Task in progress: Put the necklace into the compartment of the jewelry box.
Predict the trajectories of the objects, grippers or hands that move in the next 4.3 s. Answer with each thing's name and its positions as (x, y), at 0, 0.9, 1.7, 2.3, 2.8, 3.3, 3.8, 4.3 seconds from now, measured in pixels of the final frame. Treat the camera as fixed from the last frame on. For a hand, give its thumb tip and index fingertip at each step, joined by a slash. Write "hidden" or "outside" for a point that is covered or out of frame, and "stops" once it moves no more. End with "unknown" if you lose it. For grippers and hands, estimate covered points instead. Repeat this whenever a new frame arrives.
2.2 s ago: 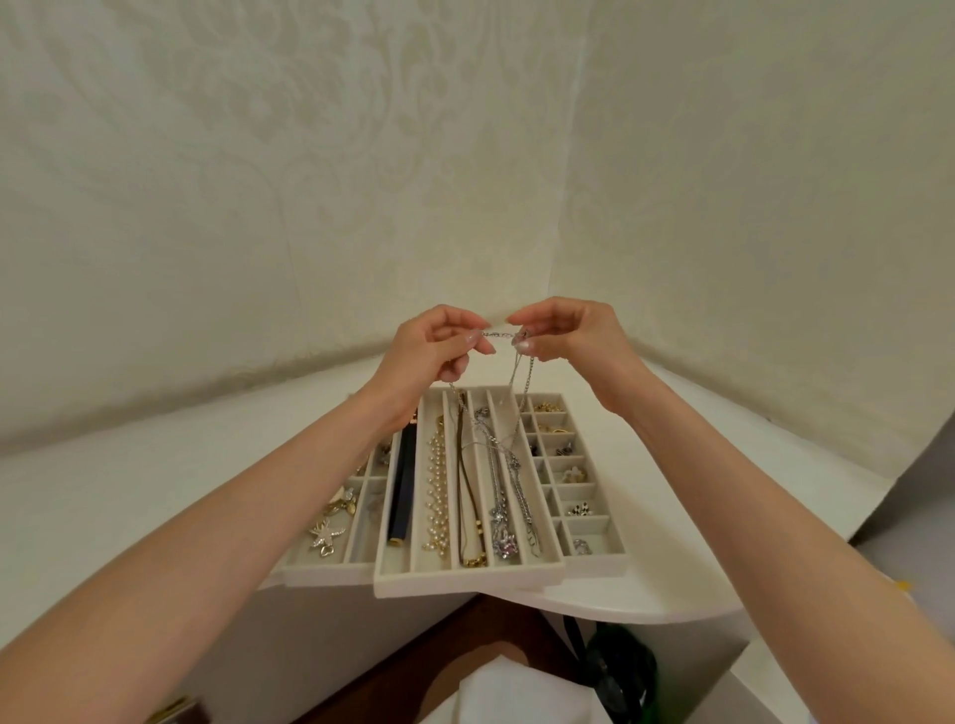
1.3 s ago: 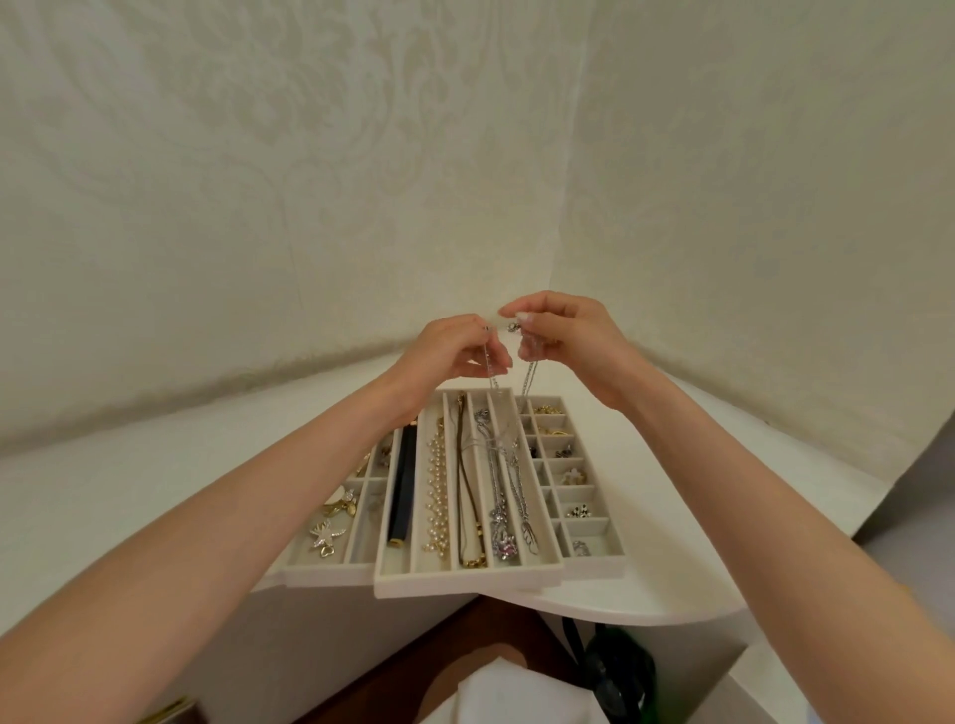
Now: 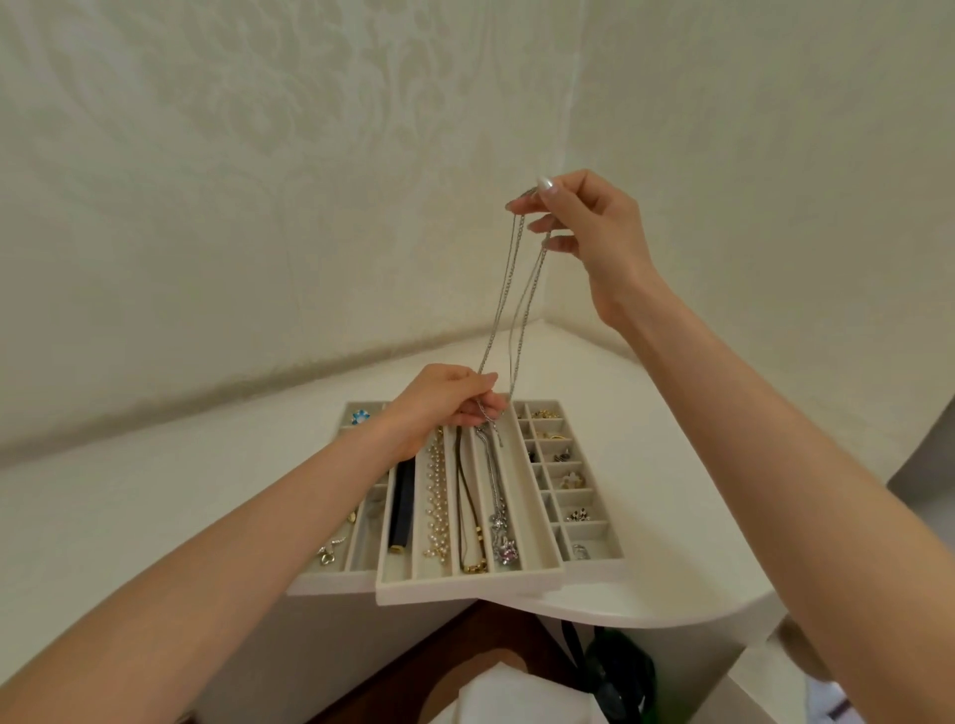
silver double-strand chain necklace: (510, 325) (524, 300) (524, 315) (539, 402) (530, 421) (527, 412) (517, 404) (513, 415)
left hand: (499, 378)/(500, 399) (539, 385)/(539, 368) (519, 403)/(527, 391) (546, 505)/(550, 497) (546, 523)/(548, 515) (540, 497)/(534, 491) (491, 463)/(528, 493) (504, 483)/(543, 520)
right hand: (541, 183)/(541, 204) (531, 161)/(547, 168) (551, 168)/(570, 166) (547, 264)/(563, 260) (534, 317)/(548, 313) (530, 310)/(544, 306) (520, 314)/(534, 310) (514, 326)/(526, 321)

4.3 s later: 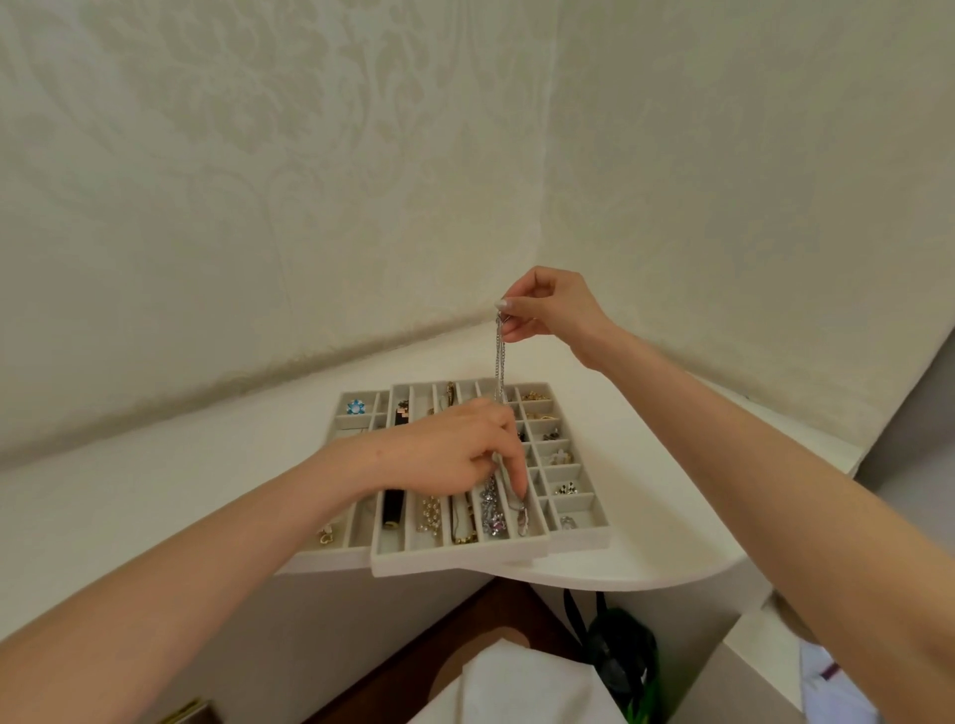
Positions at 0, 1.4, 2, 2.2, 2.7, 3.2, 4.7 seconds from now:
silver double-strand chain necklace: (500, 396) (500, 433) (501, 432) (503, 434) (502, 433) (503, 444) (504, 452)
left hand: (493, 460)/(531, 493) (450, 384)/(478, 390) (490, 394)/(522, 385) (494, 412)/(533, 423) (470, 396)/(515, 410) (457, 415)/(512, 435) (441, 385)/(468, 382)
right hand: (499, 310)/(510, 305) (489, 332)/(496, 328) (481, 332)/(486, 329) (477, 333)/(485, 329) (484, 339)/(489, 334) (475, 340)/(482, 337) (484, 367)/(488, 370)

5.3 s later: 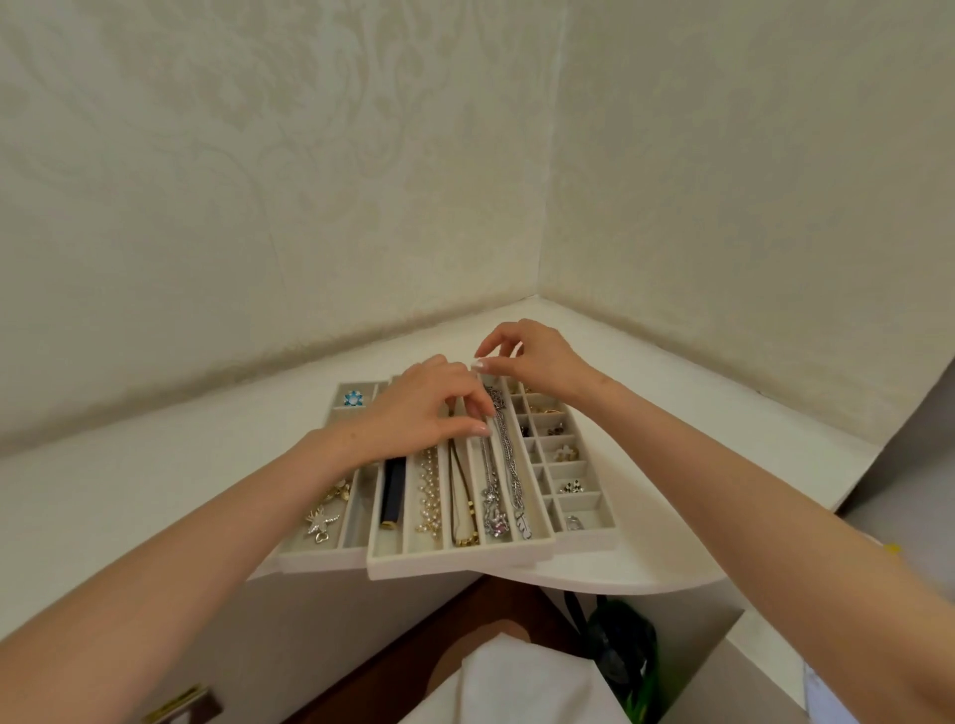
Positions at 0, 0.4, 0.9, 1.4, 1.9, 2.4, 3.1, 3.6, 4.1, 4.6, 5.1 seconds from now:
silver necklace with pink pendant: (491, 476) (491, 476) (491, 476) (491, 476) (492, 485) (487, 467) (497, 449) (497, 445) (497, 429) (494, 428) (486, 426)
left hand: (496, 428)/(500, 414) (507, 442)/(505, 427) (513, 430)/(501, 425) (528, 520)/(513, 505) (515, 511)/(508, 507) (491, 458)/(485, 451) (497, 436)/(497, 428) (490, 434)/(481, 415) (521, 452)/(499, 416) (499, 427)/(493, 420) (489, 414)/(483, 409)
right hand: (473, 364)/(477, 359) (471, 379)/(472, 373) (472, 376)/(474, 374) (473, 379)/(476, 364) (479, 374)/(480, 362) (474, 384)/(468, 380) (499, 444)/(499, 419) (497, 447)/(496, 418) (496, 427)/(503, 406) (507, 435)/(479, 407) (492, 421)/(493, 410)

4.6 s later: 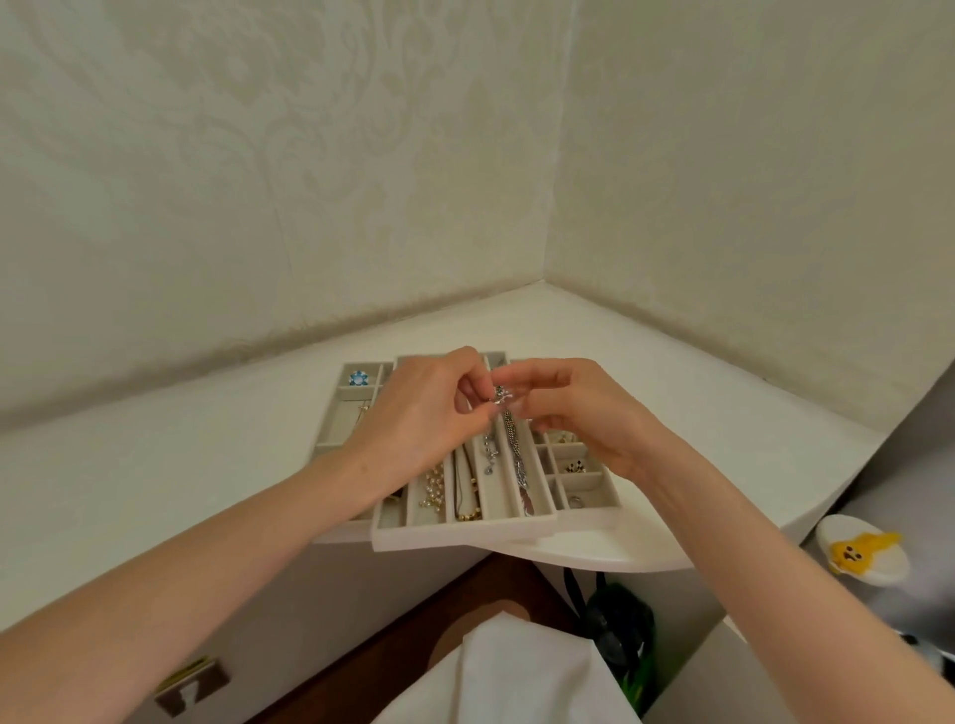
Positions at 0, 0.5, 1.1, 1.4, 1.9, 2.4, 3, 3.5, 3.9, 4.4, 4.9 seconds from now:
silver necklace with pink pendant: (498, 409) (490, 406) (495, 401) (500, 419) (494, 432) (497, 437) (496, 453) (493, 451) (493, 440) (489, 440) (491, 461)
left hand: (503, 406)/(497, 399) (493, 392)/(487, 387) (498, 405)/(497, 397) (506, 432)/(499, 429) (517, 475)/(498, 477) (522, 495)/(508, 495) (459, 464)/(506, 498) (464, 471)/(510, 513) (477, 469)/(510, 509) (482, 471)/(512, 508) (460, 427)/(491, 453)
right hand: (511, 415)/(484, 387) (496, 400)/(497, 389) (472, 419)/(471, 409) (485, 414)/(477, 405) (495, 393)/(487, 386) (484, 380)/(478, 372) (485, 384)/(476, 375) (491, 373)/(479, 371) (490, 371)/(477, 369) (486, 349)/(474, 350) (481, 359)/(471, 354)

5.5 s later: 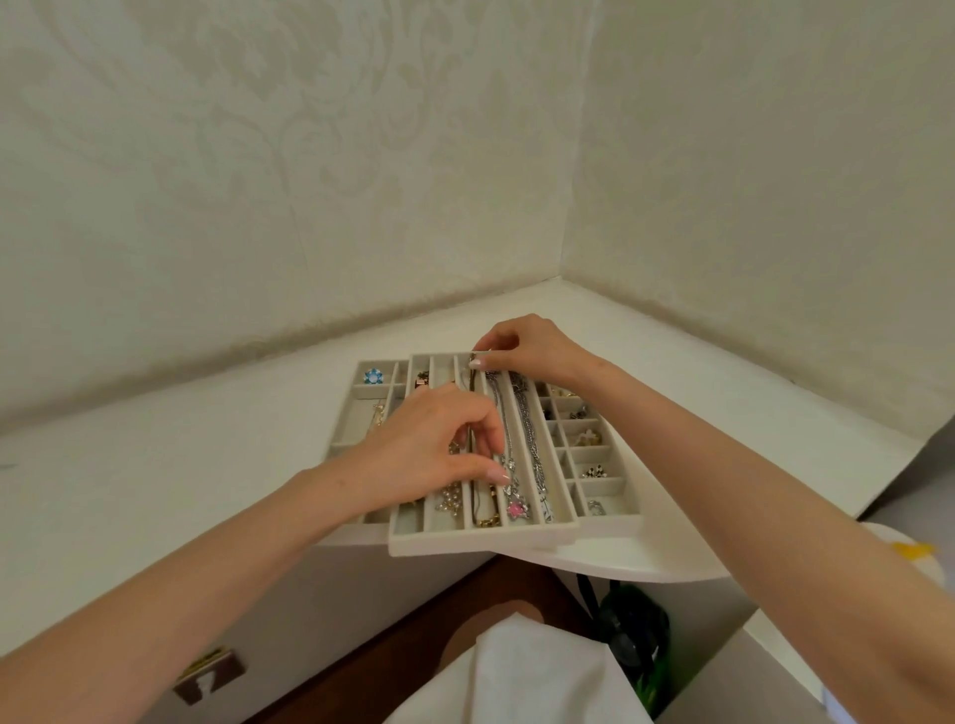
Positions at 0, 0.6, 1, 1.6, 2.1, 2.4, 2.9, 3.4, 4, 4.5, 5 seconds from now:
brown cord necklace with gold beads: (479, 446) (479, 446) (479, 446) (479, 446) (487, 454) (488, 453) (486, 457) (473, 464) (474, 437) (475, 421) (474, 423)
left hand: (521, 481)/(511, 455) (500, 431)/(492, 421) (510, 440)/(521, 439) (501, 444)/(498, 436) (494, 424)/(491, 422) (505, 408)/(506, 407) (464, 446)/(488, 481) (510, 506)/(504, 493) (507, 466)/(505, 467) (481, 489)/(511, 514) (458, 477)/(511, 512)
right hand: (470, 362)/(474, 355) (472, 361)/(474, 352) (482, 357)/(476, 352) (476, 360)/(478, 351) (476, 360)/(477, 351) (479, 358)/(477, 350) (485, 360)/(473, 362) (487, 362)/(478, 363) (491, 363)/(475, 365) (502, 358)/(471, 375) (492, 346)/(469, 358)

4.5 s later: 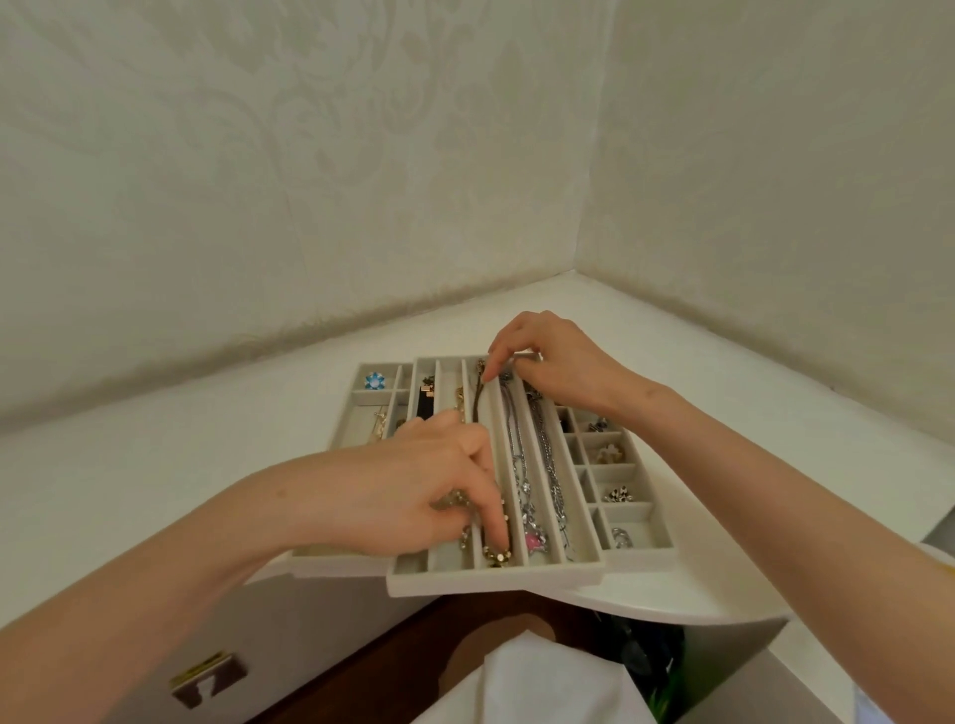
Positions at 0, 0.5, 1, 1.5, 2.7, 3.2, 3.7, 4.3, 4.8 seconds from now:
brown cord necklace with gold beads: (491, 469) (490, 469) (491, 467) (491, 449) (490, 452) (489, 452) (490, 454) stops
left hand: (492, 518)/(526, 547) (466, 502)/(526, 544) (467, 497)/(528, 545) (471, 500)/(528, 547) (456, 484)/(522, 497) (461, 507)/(530, 531) (458, 480)/(508, 510) (468, 497)/(515, 541) (492, 463)/(502, 427)
right hand: (514, 362)/(480, 380) (503, 349)/(478, 362) (485, 358)/(478, 358) (483, 331)/(479, 325) (469, 342)/(467, 326) (468, 338)/(466, 324) (473, 346)/(466, 337) (483, 353)/(470, 342) (483, 364)/(474, 349)

